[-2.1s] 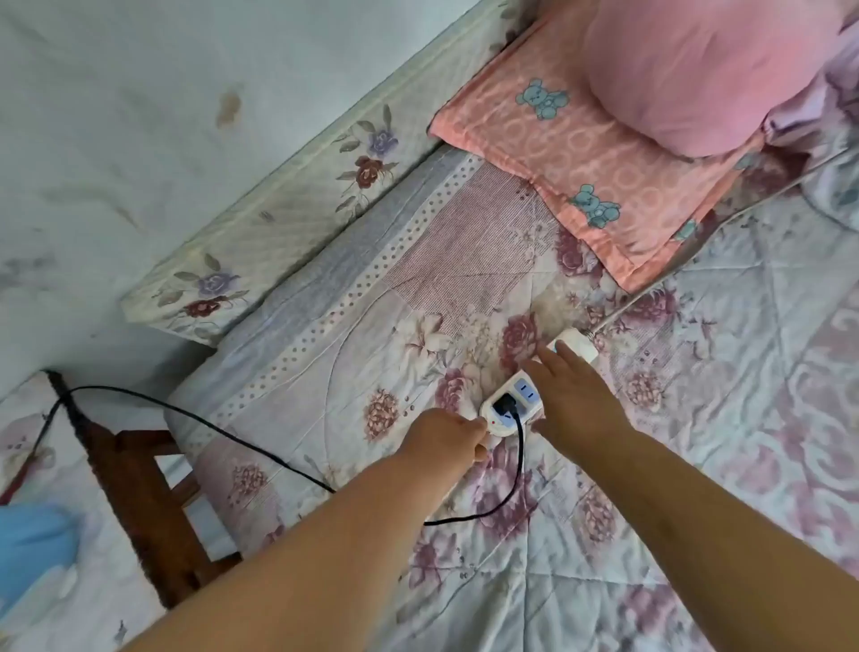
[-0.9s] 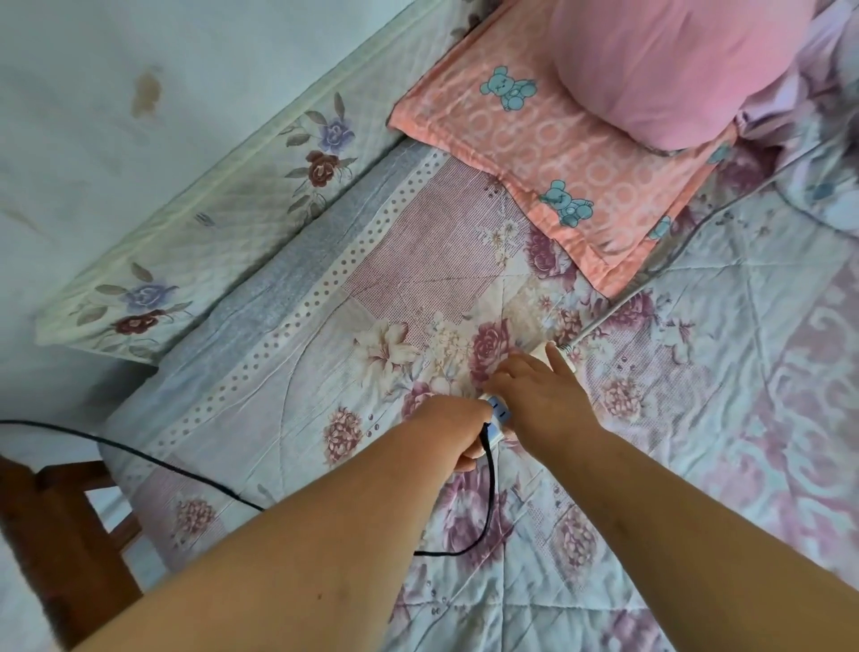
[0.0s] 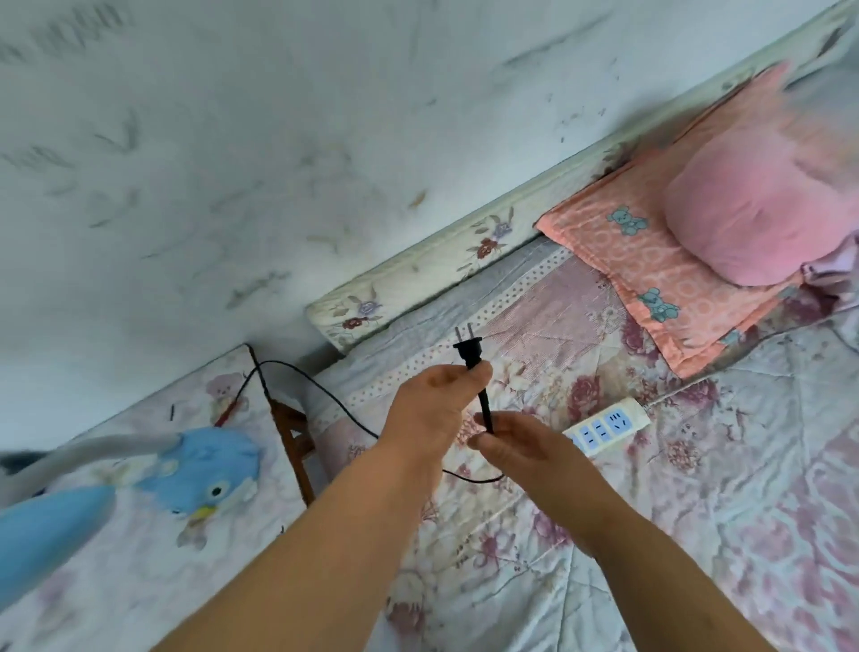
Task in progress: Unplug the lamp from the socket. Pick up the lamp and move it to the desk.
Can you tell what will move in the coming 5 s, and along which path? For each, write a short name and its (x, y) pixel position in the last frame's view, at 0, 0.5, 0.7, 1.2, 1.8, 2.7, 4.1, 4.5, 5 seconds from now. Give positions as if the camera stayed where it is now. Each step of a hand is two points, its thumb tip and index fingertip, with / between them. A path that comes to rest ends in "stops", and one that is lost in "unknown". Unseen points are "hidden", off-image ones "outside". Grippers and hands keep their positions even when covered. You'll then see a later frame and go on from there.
blue owl desk lamp: (114, 495) (114, 495) (114, 495) (258, 482) (275, 457) (130, 572) outside hidden hidden
black plug with cord: (471, 355) (367, 268) (309, 260) (162, 349) (91, 346) outside hidden hidden hidden
left hand: (496, 365)/(483, 380) (375, 307)/(359, 325) (194, 349)/(203, 352) outside/(66, 461) outside outside unknown
right hand: (477, 435)/(471, 423) (398, 385)/(361, 385) (359, 381)/(320, 383) (216, 432)/(188, 442) (154, 432)/(125, 444) outside unknown

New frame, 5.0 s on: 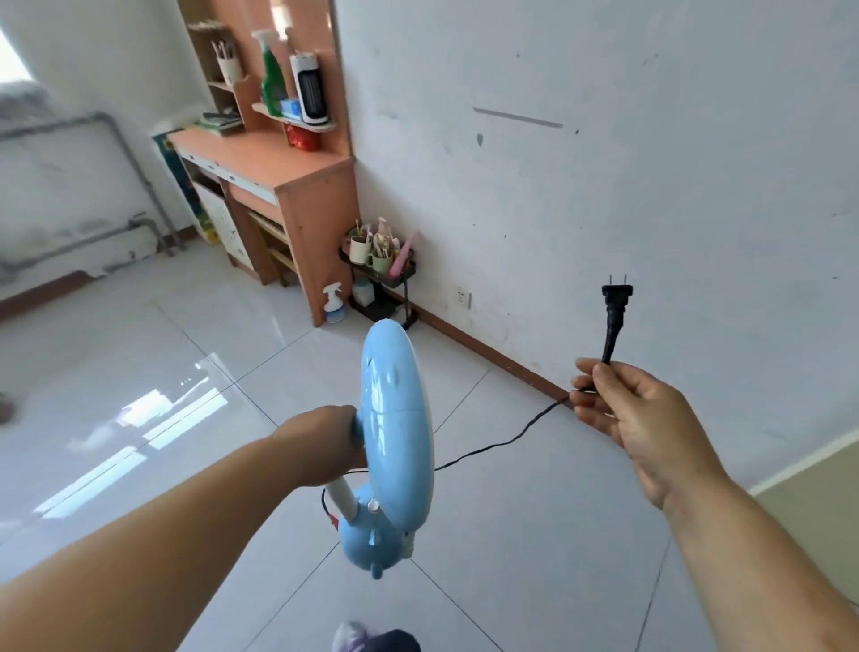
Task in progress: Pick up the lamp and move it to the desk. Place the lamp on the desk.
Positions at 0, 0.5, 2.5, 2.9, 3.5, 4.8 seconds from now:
blue owl desk lamp: (389, 448) (227, 310) hidden (244, 60) (207, 33) (202, 38)
black plug with cord: (616, 300) (411, 201) (302, 36) (314, 49) (283, 39) (272, 48)
left hand: (372, 448)/(362, 445) (217, 318)/(221, 322) unknown
right hand: (599, 369)/(579, 366) (387, 243)/(376, 253) (300, 50)/(301, 51) (309, 63)/(310, 66) (275, 61)/(271, 65) (266, 68)/(261, 68)

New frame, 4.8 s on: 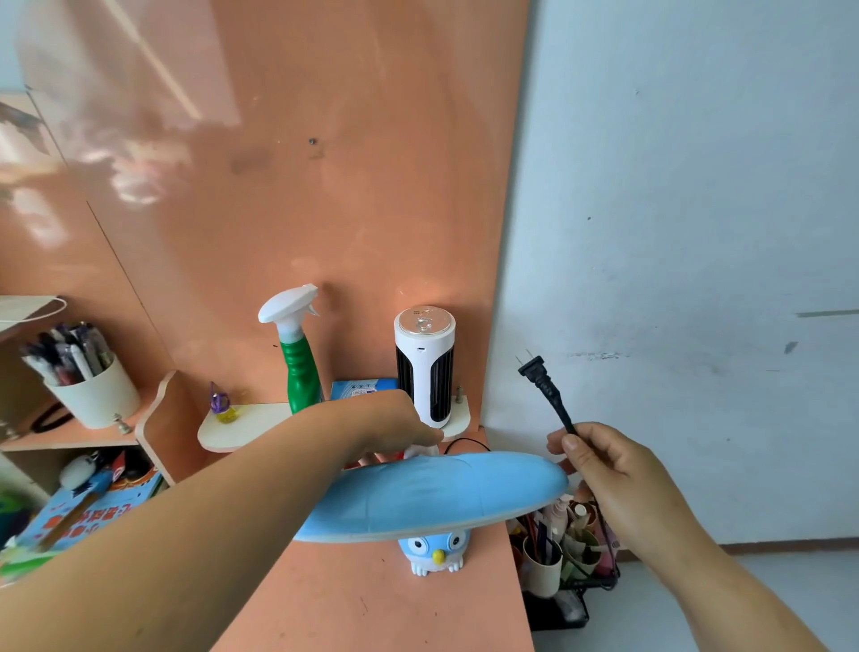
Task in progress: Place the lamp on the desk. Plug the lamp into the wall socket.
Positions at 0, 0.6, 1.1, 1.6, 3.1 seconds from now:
blue owl desk lamp: (432, 505) (475, 517) (475, 517) (475, 517) hidden
black plug with cord: (537, 374) (585, 403) (768, 443) outside (720, 527)
left hand: (442, 433)/(421, 447) (530, 391)/(513, 382) (775, 429)/(740, 406) outside (691, 560)/(683, 550)
right hand: (568, 439)/(550, 444) (623, 444)/(600, 454) (783, 491)/(746, 495) outside (724, 539)/(720, 542)

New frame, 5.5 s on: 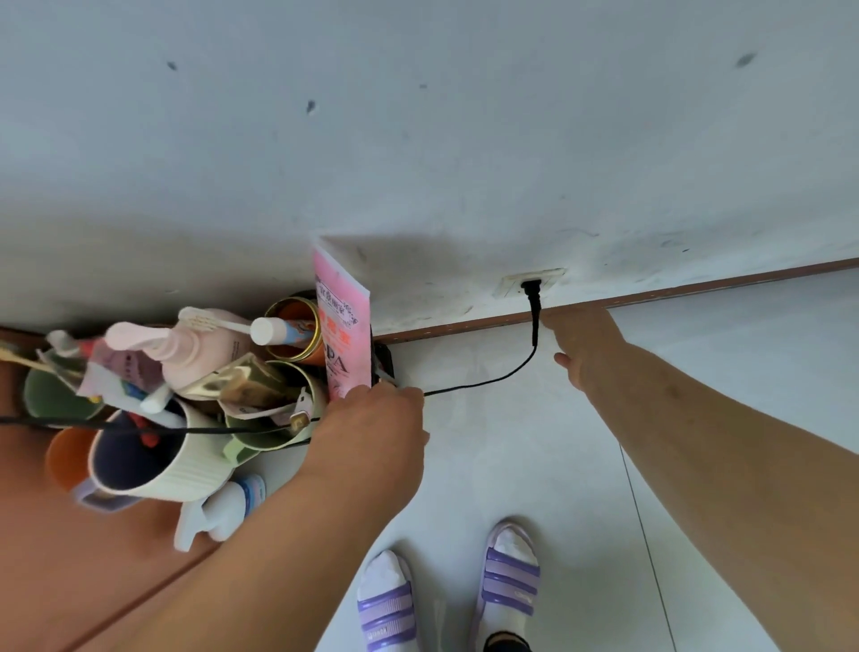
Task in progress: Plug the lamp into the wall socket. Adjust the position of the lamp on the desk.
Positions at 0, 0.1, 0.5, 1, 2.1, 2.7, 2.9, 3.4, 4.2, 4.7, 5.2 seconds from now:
left hand: (423, 418)/(412, 399) (419, 428)/(407, 404) (399, 474)/(371, 448) outside/(143, 628) unknown

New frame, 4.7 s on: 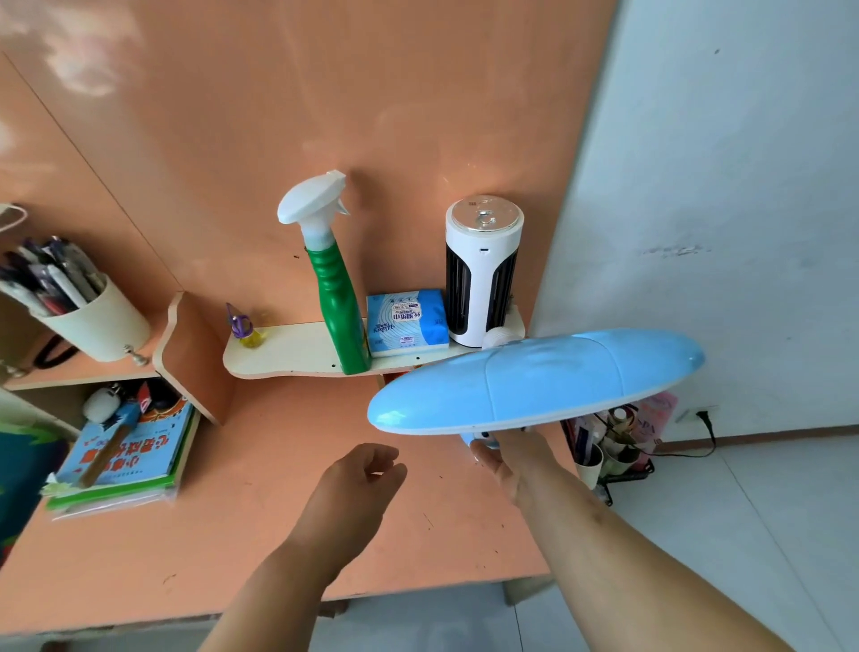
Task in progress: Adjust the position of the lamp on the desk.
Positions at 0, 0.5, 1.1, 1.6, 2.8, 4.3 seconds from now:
left hand: (398, 458)/(395, 446) (426, 451)/(423, 443) (448, 467)/(447, 459) (443, 470)/(440, 463) (445, 444)/(442, 435) (392, 412)/(401, 388)
right hand: (484, 420)/(490, 418) (523, 435)/(526, 414) (529, 452)/(510, 395) (524, 449)/(502, 381) (558, 441)/(555, 412) (682, 382)/(675, 328)

